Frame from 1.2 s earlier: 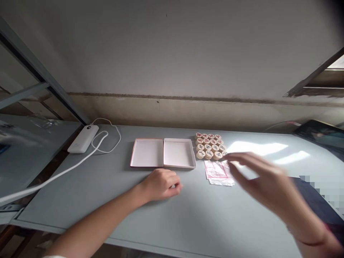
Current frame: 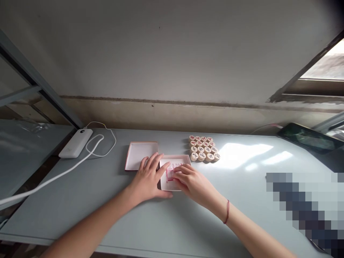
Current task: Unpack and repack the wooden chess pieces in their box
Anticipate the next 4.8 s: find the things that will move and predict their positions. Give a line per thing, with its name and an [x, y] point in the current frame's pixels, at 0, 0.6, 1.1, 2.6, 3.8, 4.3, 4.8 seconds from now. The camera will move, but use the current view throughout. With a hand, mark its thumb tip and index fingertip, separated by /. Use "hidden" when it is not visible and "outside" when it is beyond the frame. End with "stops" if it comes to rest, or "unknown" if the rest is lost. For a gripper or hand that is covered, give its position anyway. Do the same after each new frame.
pair of wooden chess pieces: [192, 138] [184, 145] [176, 151] [164, 162] hidden hidden hidden
pair of wooden chess pieces: [197, 138] [197, 138] [197, 138] [197, 138] [178, 155] [183, 156] [171, 163]
left hand: [172, 196]/[169, 165] [172, 193]/[169, 165] [169, 165]/[171, 152] [163, 164]/[166, 156] [179, 161]/[184, 152] [172, 165]/[171, 167] [167, 165]/[172, 157]
right hand: [177, 178]/[174, 183] [192, 139]/[190, 137] [175, 149]/[175, 145] [170, 161]/[169, 158] [176, 157]/[178, 152] [182, 159]/[179, 155] [177, 166]/[173, 165]

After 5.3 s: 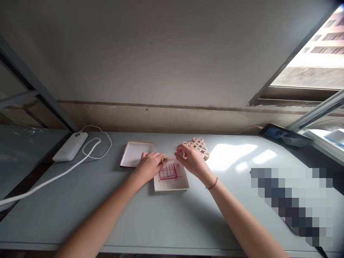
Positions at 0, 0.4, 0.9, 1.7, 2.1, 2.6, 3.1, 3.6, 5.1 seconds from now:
pair of wooden chess pieces: [195, 140] [192, 138] [194, 135] [182, 154] [171, 160] stops
pair of wooden chess pieces: [200, 140] [200, 140] [200, 140] [200, 140] [200, 140] [200, 140] [199, 140] [199, 139] [185, 159]
left hand: [162, 162]/[166, 159] [164, 164]/[167, 158] [162, 163]/[164, 155] [172, 162]/[173, 164] [168, 162]/[170, 157] [165, 162]/[169, 158] [167, 164]/[169, 158] [168, 164]/[168, 157] [178, 162]/[177, 163]
right hand: [178, 154]/[177, 154] [191, 139]/[191, 137] [191, 136]/[191, 135] [181, 152]/[180, 151] [173, 162]/[171, 160] [173, 162]/[171, 163] [198, 138]/[200, 138] [194, 141]/[196, 140] [188, 159]/[184, 157]

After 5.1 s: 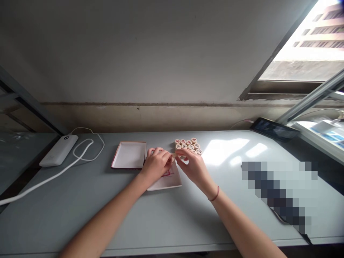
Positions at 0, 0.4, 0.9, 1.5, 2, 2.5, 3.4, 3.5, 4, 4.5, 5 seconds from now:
pair of wooden chess pieces: [176, 157] [170, 158] stops
pair of wooden chess pieces: [177, 141] [177, 141] [177, 141] [168, 144] [159, 148] [160, 157] [150, 165] stops
pair of wooden chess pieces: [183, 142] [183, 142] [183, 142] [183, 142] [183, 142] [183, 142] [183, 142] [183, 142] [181, 141] [166, 145] [166, 157]
left hand: [170, 160]/[170, 161] [167, 159]/[168, 156] [149, 162]/[151, 162] [144, 164]/[147, 165] [146, 163]/[148, 154] [151, 170]/[153, 171] [143, 163]/[145, 165] [144, 163]/[146, 165] [145, 164]/[147, 168] [150, 166]/[153, 156] [155, 170]/[156, 171]
right hand: [180, 157]/[175, 155] [178, 158]/[172, 158] [174, 161]/[170, 161] [176, 142]/[175, 140] [158, 148]/[158, 144] [158, 160]/[159, 158] [157, 171]/[154, 171] [157, 170]/[154, 170] [181, 142]/[182, 140] [163, 146]/[164, 140] [163, 156]/[164, 154]

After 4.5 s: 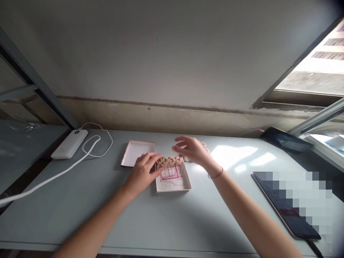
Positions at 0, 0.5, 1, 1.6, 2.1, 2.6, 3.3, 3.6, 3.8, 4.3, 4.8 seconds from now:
pair of wooden chess pieces: [176, 147] [178, 159] [167, 167] stops
pair of wooden chess pieces: [198, 146] [198, 146] [198, 146] [198, 145] [197, 144] [188, 144] [187, 161] [175, 168] [175, 168] hidden hidden
left hand: [160, 167]/[163, 157] [165, 171]/[166, 172] [161, 169]/[162, 167] [161, 170]/[162, 166] [160, 169]/[162, 166] [173, 165]/[175, 153] [176, 172]/[175, 174] [172, 168]/[172, 164] [169, 167]/[173, 161] [171, 170]/[174, 162] [177, 176]/[180, 166]
right hand: [174, 148]/[175, 142] [175, 158]/[175, 156] [171, 170]/[168, 169] [185, 152]/[183, 151] [195, 148]/[194, 144] [184, 146]/[184, 141] [186, 165]/[183, 160] [178, 172]/[176, 171] [178, 171]/[175, 170] [183, 161]/[183, 161] [186, 165]/[183, 167]

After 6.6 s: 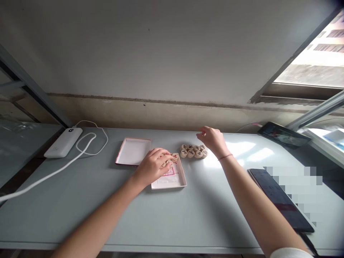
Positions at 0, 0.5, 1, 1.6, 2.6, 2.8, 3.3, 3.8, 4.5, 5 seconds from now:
pair of wooden chess pieces: [200, 135] [181, 159] [185, 158] [178, 163] stops
pair of wooden chess pieces: [184, 147] [184, 147] [184, 147] [184, 147] [182, 146] [172, 147] [170, 153] [163, 166] [156, 172] [155, 171]
left hand: [170, 162]/[174, 160] [177, 168]/[178, 163] [177, 168]/[176, 168] [161, 177]/[158, 178] [156, 173]/[155, 174] [156, 169]/[159, 161] [152, 173]/[155, 169] [153, 174]/[156, 175] [145, 166]/[153, 168] [147, 166]/[154, 168]
right hand: [199, 136]/[198, 134] [183, 158]/[182, 156] [184, 159]/[182, 157] [179, 166]/[176, 168] [185, 148]/[182, 149] [172, 150]/[169, 147] [169, 157]/[168, 154] [167, 172]/[160, 167] [164, 175]/[162, 176] [181, 149]/[179, 150]

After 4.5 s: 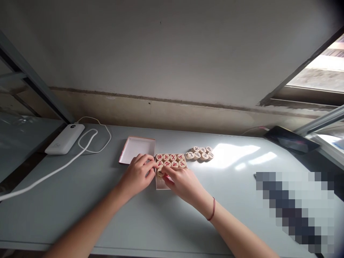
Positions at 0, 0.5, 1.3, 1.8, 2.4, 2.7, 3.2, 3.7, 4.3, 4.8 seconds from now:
pair of wooden chess pieces: [196, 149] [195, 150] [174, 159] [181, 162] [168, 172] [168, 172] [168, 172] [168, 172] hidden hidden
pair of wooden chess pieces: [203, 150] [203, 150] [203, 150] [203, 150] [203, 150] [203, 150] [203, 148] [203, 146] [180, 164] [193, 160]
left hand: [150, 167]/[157, 169] [151, 167]/[159, 169] [172, 171]/[176, 158] [167, 174]/[168, 176] [160, 175]/[162, 175] [157, 174]/[161, 175] [167, 179]/[164, 173] [168, 175]/[166, 170] [179, 171]/[184, 163] [180, 176]/[178, 177]
right hand: [168, 176]/[167, 178] [187, 151]/[185, 151] [174, 162]/[173, 157] [181, 165]/[177, 163] [170, 177]/[170, 176] [171, 175]/[172, 177] [199, 147]/[199, 147] [199, 147]/[199, 144] [180, 166]/[177, 161] [193, 164]/[191, 159]

